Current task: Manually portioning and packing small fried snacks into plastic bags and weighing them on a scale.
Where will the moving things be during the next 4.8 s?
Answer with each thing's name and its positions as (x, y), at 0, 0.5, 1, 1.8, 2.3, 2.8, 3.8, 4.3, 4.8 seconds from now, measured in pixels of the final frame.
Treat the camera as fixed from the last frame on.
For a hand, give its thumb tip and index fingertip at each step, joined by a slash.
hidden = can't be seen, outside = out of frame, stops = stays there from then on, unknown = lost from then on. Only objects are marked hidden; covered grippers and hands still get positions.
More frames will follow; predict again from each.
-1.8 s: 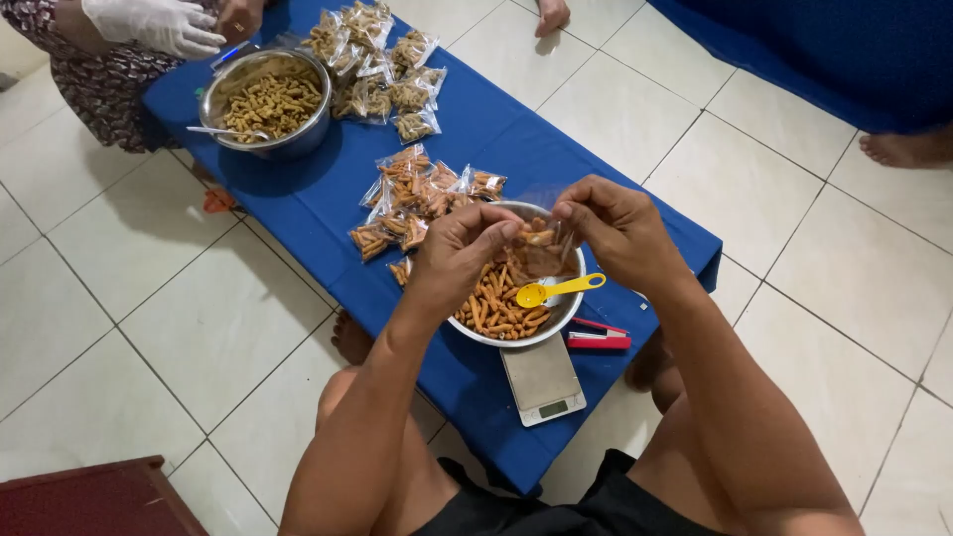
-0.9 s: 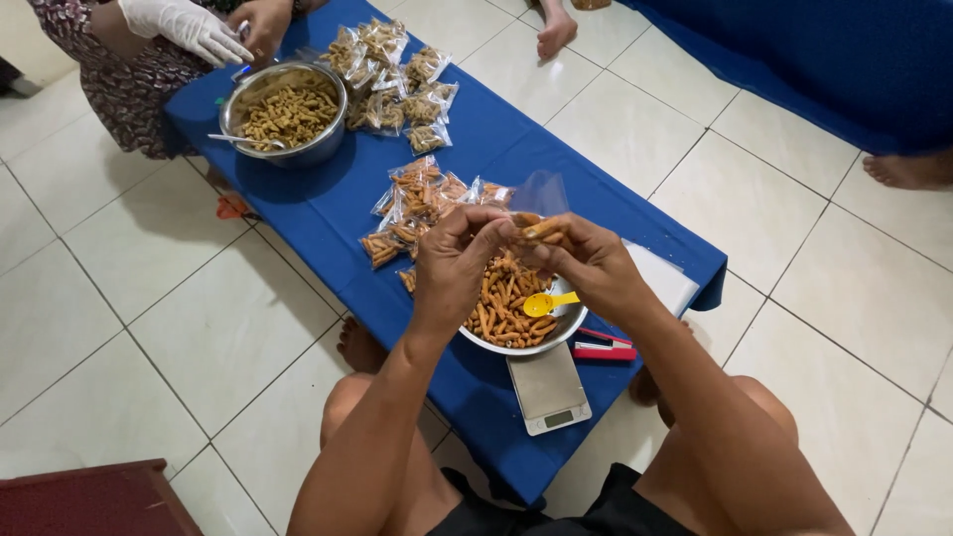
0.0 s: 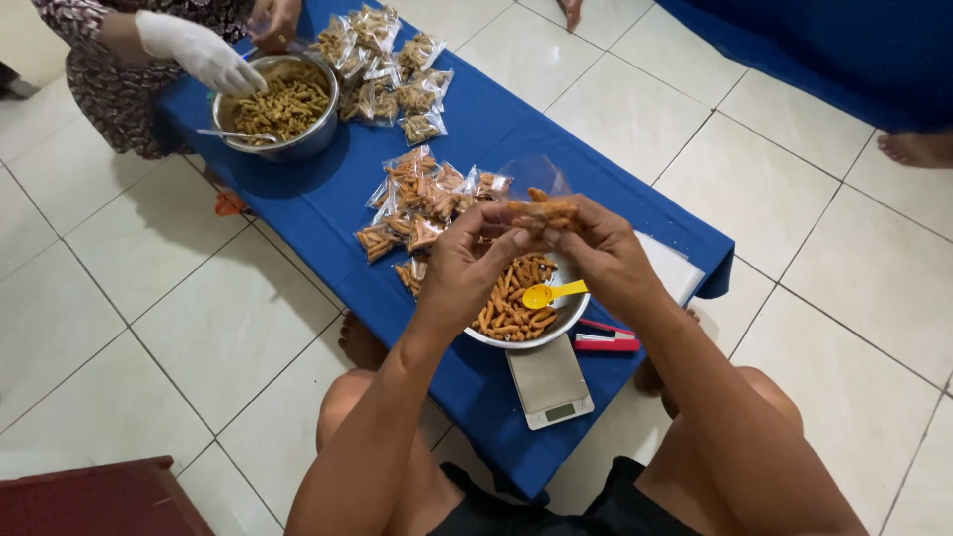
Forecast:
clear plastic bag of orange snack sticks: (536, 210) (539, 219) (538, 232) (537, 229) (551, 252) (556, 262) (563, 267) (551, 284) (549, 301)
left hand: (524, 233)/(527, 217) (529, 235)/(531, 216) (515, 232)/(522, 223) (513, 235)/(521, 230) (529, 247)/(537, 248) (535, 248)/(545, 251) (574, 293)/(580, 250) (564, 298)/(568, 278) (543, 314)/(557, 285)
right hand: (549, 231)/(534, 213) (550, 239)/(543, 240) (560, 244)/(540, 250) (554, 237)/(539, 232) (578, 226)/(563, 214) (580, 246)/(568, 236) (588, 258)/(590, 249) (568, 276)/(574, 258) (577, 258)/(569, 245)

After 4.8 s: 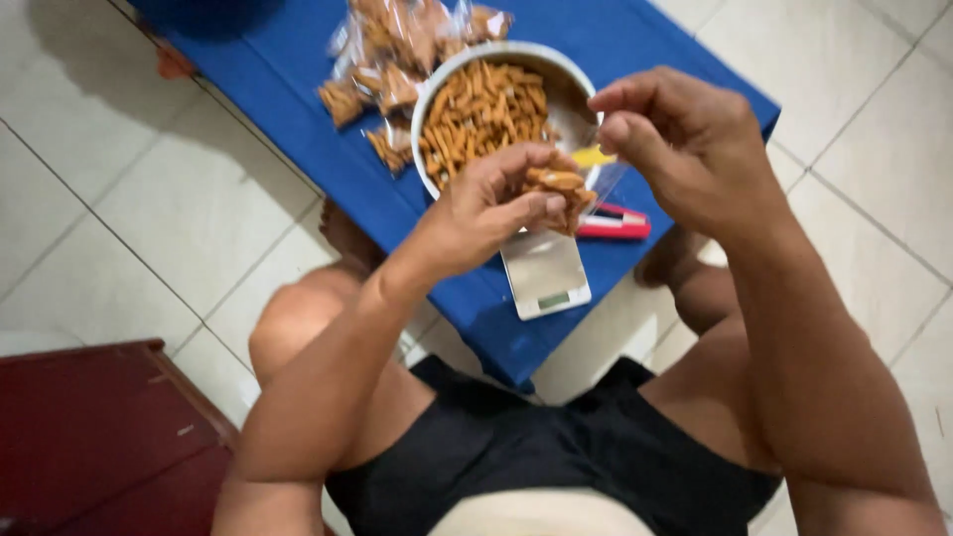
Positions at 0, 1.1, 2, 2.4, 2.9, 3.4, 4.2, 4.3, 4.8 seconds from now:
clear plastic bag of orange snack sticks: (563, 189) (537, 130) (524, 146) (522, 144) (524, 156) (524, 164) (532, 199) (532, 203) (530, 210)
left hand: (554, 206)/(574, 168) (534, 143)/(548, 116) (518, 160)/(534, 148) (517, 164)/(533, 150) (529, 171)/(530, 143) (521, 168)/(540, 153) (519, 176)/(537, 175) (521, 180)/(535, 189) (523, 185)/(524, 196)
right hand: (607, 128)/(597, 110) (549, 140)/(540, 105) (538, 147)/(534, 132) (530, 147)/(531, 140) (530, 153)/(532, 136) (522, 151)/(528, 135) (517, 144)/(527, 141) stops

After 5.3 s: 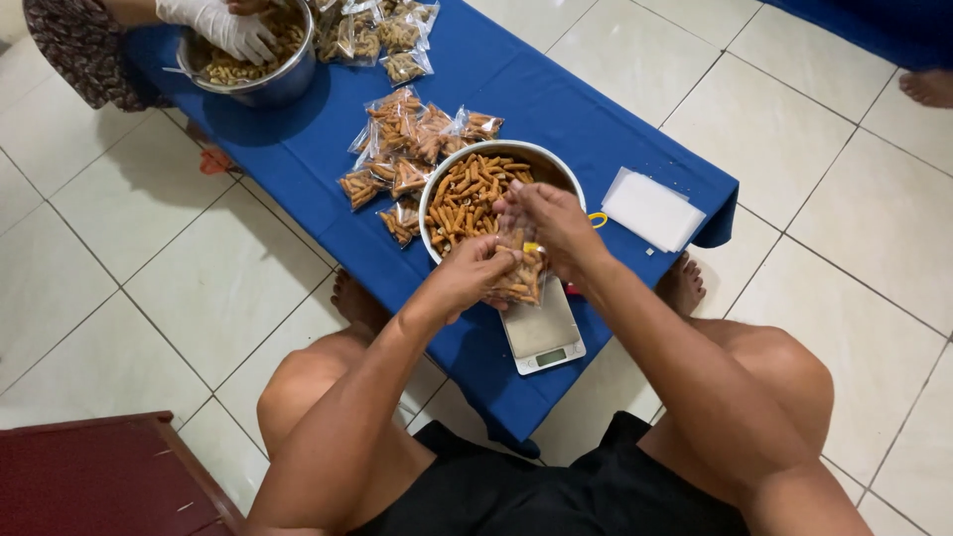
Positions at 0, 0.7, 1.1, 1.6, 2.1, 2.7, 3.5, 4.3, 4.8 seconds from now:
clear plastic bag of orange snack sticks: (520, 268) (521, 229) (540, 255) (634, 273) (614, 273) (595, 272) (579, 291) stops
left hand: (517, 255)/(520, 256) (527, 251)/(531, 233) (541, 275)/(555, 250) (496, 360)/(523, 347) (491, 370)/(524, 348) (490, 368)/(521, 348) (497, 265)/(502, 238) (490, 259)/(492, 228) (483, 261)/(489, 230)
right hand: (514, 182)/(513, 198) (534, 211)/(535, 212) (555, 252)/(564, 240) (663, 263)/(668, 255) (638, 262)/(645, 260) (617, 257)/(630, 265) (597, 276)/(604, 284) (605, 264)/(608, 270) (602, 270)/(606, 272)

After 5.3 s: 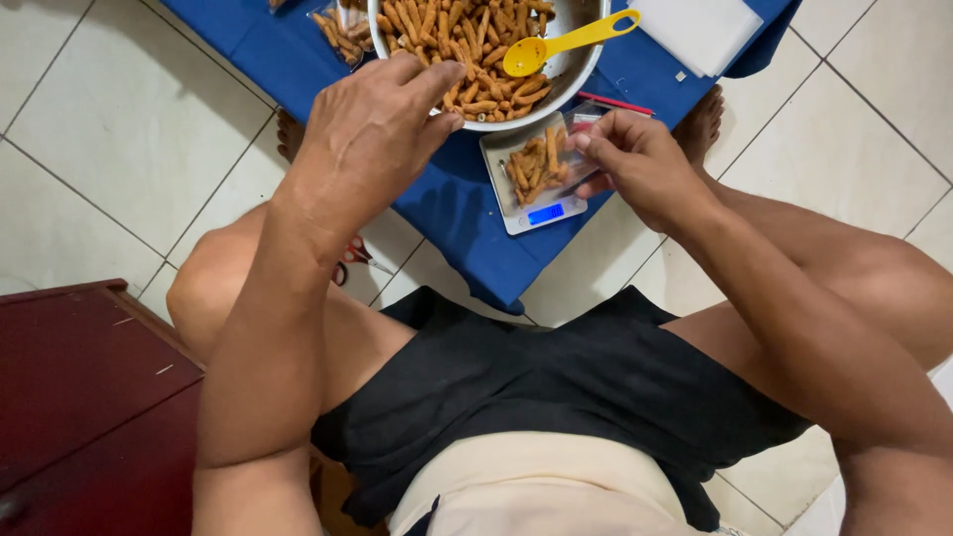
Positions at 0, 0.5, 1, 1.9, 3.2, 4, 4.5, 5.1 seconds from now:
left hand: (447, 111)/(452, 61) (449, 119)/(455, 64) (452, 121)/(456, 66) (451, 134)/(458, 89) (452, 135)/(457, 90) (453, 137)/(459, 88) stops
right hand: (580, 136)/(584, 150) (577, 160)/(591, 159) (623, 141)/(629, 110) (601, 144)/(610, 119) (596, 150)/(604, 139) (596, 153)/(600, 147) (590, 157)/(594, 153) (584, 155)/(591, 161)

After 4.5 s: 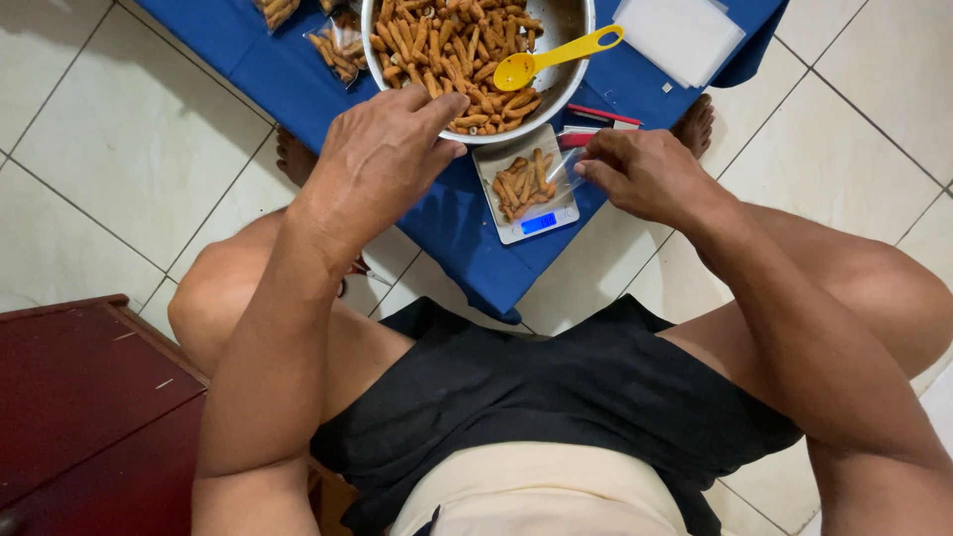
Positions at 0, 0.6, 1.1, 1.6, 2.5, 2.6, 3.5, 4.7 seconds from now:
clear plastic bag of orange snack sticks: (529, 182) (527, 178) (529, 119) (406, 38) (400, 69) (402, 71) (415, 80) (413, 80)
yellow plastic measuring spoon: (551, 58) (551, 58) (551, 58) (551, 58) (523, 19) (520, 23) (499, 53) (523, 58)
left hand: (449, 144)/(455, 95) (446, 143)/(454, 92) (500, 134)/(491, 15) (429, 90)/(430, 56) (417, 96)/(422, 66) (419, 99)/(426, 67) (430, 104)/(436, 85) (429, 104)/(435, 89)
right hand: (584, 165)/(587, 161) (578, 163)/(585, 169) (569, 81)/(586, 95) (468, 1)/outside (544, 10)/(538, 1) (543, 3)/(531, 5) (516, 41)/(507, 33) (561, 63)/(524, 27)

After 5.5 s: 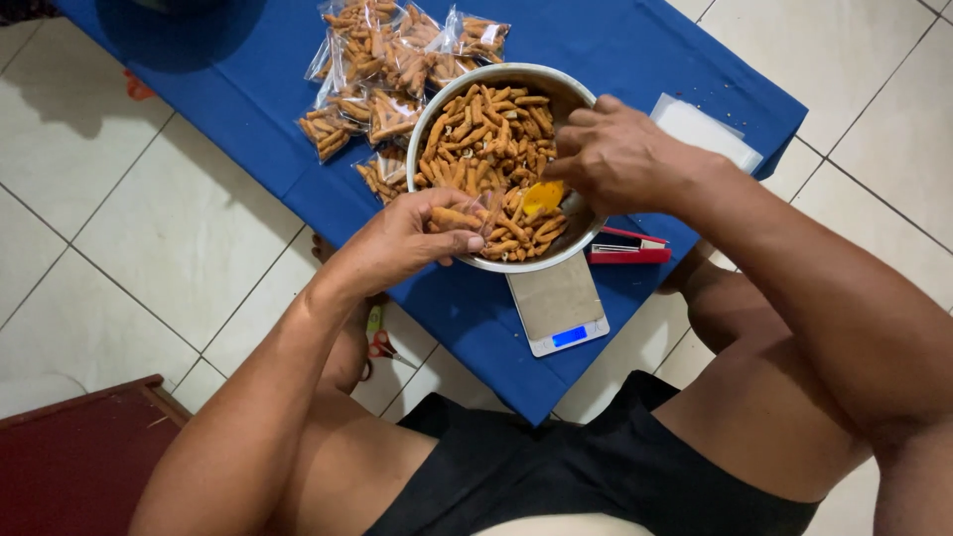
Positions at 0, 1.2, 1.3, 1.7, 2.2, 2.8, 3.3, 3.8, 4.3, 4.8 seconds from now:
clear plastic bag of orange snack sticks: (463, 217) (460, 216) (459, 215) (459, 214) (462, 216) (487, 227) (494, 219) (495, 206) (519, 198) (557, 169)
yellow plastic measuring spoon: (546, 195) (533, 232) (537, 231) (535, 238) (548, 215) (571, 149) (574, 133) (557, 202) (587, 236) (587, 236)
left hand: (479, 243)/(481, 228) (473, 239)/(480, 213) (475, 239)/(482, 213) (475, 240)/(480, 215) (478, 251)/(485, 212) (491, 261)/(507, 231) (504, 252)/(515, 225) (527, 235)/(532, 182) (542, 230)/(559, 183) (559, 224)/(553, 128)
right hand: (579, 212)/(545, 172) (553, 221)/(530, 214) (559, 217)/(533, 212) (551, 227)/(537, 223) (576, 205)/(555, 198) (605, 155)/(573, 128) (600, 128)/(586, 86) (571, 209)/(584, 187) (601, 160)/(581, 142) (598, 137)/(586, 139)

